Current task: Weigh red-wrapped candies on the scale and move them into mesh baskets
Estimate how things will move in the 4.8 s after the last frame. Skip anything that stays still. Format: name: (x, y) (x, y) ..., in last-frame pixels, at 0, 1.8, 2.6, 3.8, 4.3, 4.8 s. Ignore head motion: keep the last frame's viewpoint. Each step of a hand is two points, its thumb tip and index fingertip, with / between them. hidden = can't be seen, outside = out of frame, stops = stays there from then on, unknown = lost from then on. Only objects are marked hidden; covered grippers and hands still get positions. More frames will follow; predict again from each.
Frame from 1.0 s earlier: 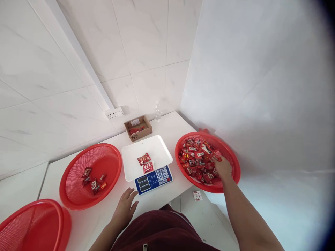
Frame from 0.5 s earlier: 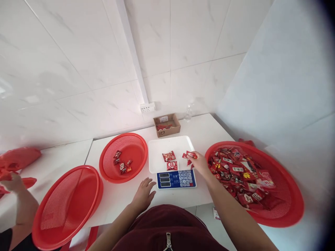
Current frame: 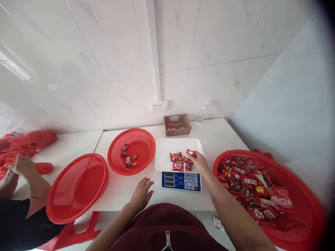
handful of small red candies: (191, 155) (200, 154) (194, 160) (184, 158) (181, 159) (179, 159)
left hand: (150, 191)/(154, 184) (151, 195)/(156, 187) (152, 195)/(156, 187) (151, 199)/(155, 189) stops
right hand: (188, 154)/(189, 154) (192, 152)/(192, 153) (192, 158)/(190, 157) (187, 160)/(183, 156) (183, 157)/(178, 156) (179, 157)/(175, 156)

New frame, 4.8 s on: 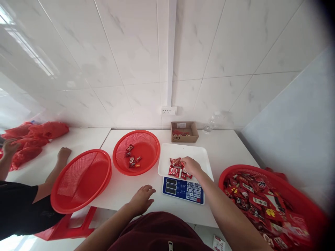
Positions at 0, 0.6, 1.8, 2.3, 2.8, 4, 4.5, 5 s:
handful of small red candies: (183, 166) (209, 183) (192, 169) (181, 164) (186, 164) (206, 177) (200, 176) (177, 223)
left hand: (152, 202)/(156, 193) (154, 203)/(158, 195) (152, 205)/(156, 197) (150, 206)/(154, 197) (150, 207)/(154, 198) (158, 216)/(162, 206) (152, 225)/(155, 214) (125, 237)/(134, 225)
right hand: (184, 164)/(179, 162) (203, 182)/(203, 176) (191, 169)/(189, 164) (182, 162)/(178, 159) (185, 165)/(184, 159) (201, 170)/(201, 170) (194, 173)/(193, 168) (176, 214)/(176, 205)

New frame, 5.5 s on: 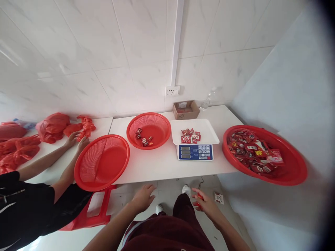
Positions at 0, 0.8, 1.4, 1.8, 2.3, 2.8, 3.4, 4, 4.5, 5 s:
red mesh basket: (149, 130) (149, 130) (154, 127) (141, 127) (120, 121) stops
red mesh basket: (102, 162) (119, 170) (139, 162) (139, 162) (139, 162) (153, 144) (155, 140) stops
red candy packet with white print: (186, 139) (186, 139) (186, 139) (186, 139) (186, 139) (186, 137) (163, 142) stops
handful of small red candies: (199, 202) (220, 172) (222, 157) (212, 151) (204, 147) (195, 141) hidden hidden hidden hidden
left hand: (152, 196)/(157, 187) (143, 155)/(139, 146) (144, 151)/(149, 142) (133, 150)/(135, 143) (126, 136)/(122, 133) (131, 144)/(125, 139) (142, 144)/(136, 137) (153, 148)/(151, 141) (153, 149)/(153, 142) (152, 151)/(151, 144)
right hand: (193, 194)/(191, 189) (217, 167)/(210, 166) (218, 151)/(211, 152) (208, 147)/(203, 147) (200, 143)/(197, 144) (192, 139)/(191, 144) (186, 136)/(185, 132) (195, 139)/(191, 137) (181, 135)/(180, 130) (196, 135)/(196, 135)

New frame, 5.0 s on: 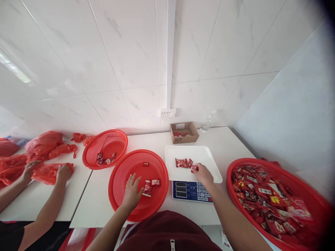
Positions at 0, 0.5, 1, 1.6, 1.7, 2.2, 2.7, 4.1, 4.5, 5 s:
red patterned candy packet: (181, 163) (180, 162) (172, 165) hidden hidden hidden hidden hidden hidden hidden
red candy with round white label: hidden hidden hidden hidden hidden hidden hidden (201, 170) (193, 172) (193, 172)
left hand: (140, 187)/(140, 177) (140, 187)/(141, 178) (141, 188)/(142, 180) (144, 192)/(145, 182) (149, 193)/(147, 180) (159, 195)/(160, 183) (161, 177)/(159, 168) (194, 169)/(190, 171) (189, 174)/(182, 171) (191, 186)/(187, 186)
right hand: (193, 168)/(194, 167) (185, 164)/(186, 159) (173, 163)/(172, 158) (176, 162)/(173, 160) (168, 165)/(166, 160) (228, 180)/(227, 172) (254, 196)/(250, 188) (207, 166)/(205, 163) (202, 165)/(200, 161) (202, 168)/(201, 164)

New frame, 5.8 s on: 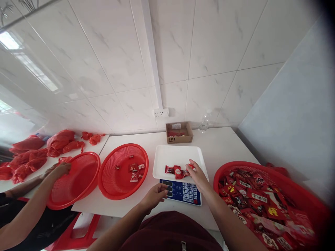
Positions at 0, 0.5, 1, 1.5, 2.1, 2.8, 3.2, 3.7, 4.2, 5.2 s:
small orange-red candy packet: (191, 167) (182, 163) (182, 163) (182, 163) (182, 163) (182, 163) (182, 163) hidden hidden hidden
long pink candy packet: hidden hidden hidden hidden hidden (263, 208) (277, 203) (182, 158) (175, 161) (175, 161)
left hand: (170, 191)/(168, 189) (176, 195)/(174, 192) (188, 202)/(185, 198) (186, 204)/(183, 199) (188, 208)/(184, 202) (184, 206)/(181, 201) (179, 201)/(177, 196) (168, 197)/(166, 194) (162, 200)/(160, 197) (175, 213)/(173, 208)
right hand: (187, 166)/(188, 159) (229, 187)/(227, 180) (253, 213)/(248, 210) (259, 218)/(256, 211) (259, 215)/(255, 210) (260, 210)/(263, 205) (287, 200)/(286, 199) (186, 160)/(183, 156) (221, 177)/(219, 174) (237, 217)/(236, 217)

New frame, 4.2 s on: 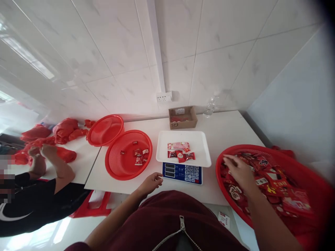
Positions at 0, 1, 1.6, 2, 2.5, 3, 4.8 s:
red mesh basket: (105, 130) (105, 130) (105, 130) (105, 130) (105, 130) (105, 130) (123, 136)
small red candy packet: hidden (234, 193) (207, 169) (174, 153) stops
left hand: (165, 181)/(164, 178) (177, 192)/(175, 187) (175, 190)/(174, 185) (169, 189)/(168, 185) (172, 193)/(172, 188) (163, 185)/(164, 177) (71, 147)/(70, 143)
right hand: (224, 159)/(222, 157) (237, 195)/(235, 195) (210, 162)/(208, 160) (207, 167)/(206, 160) (217, 182)/(217, 170) (216, 182)/(217, 170) unknown

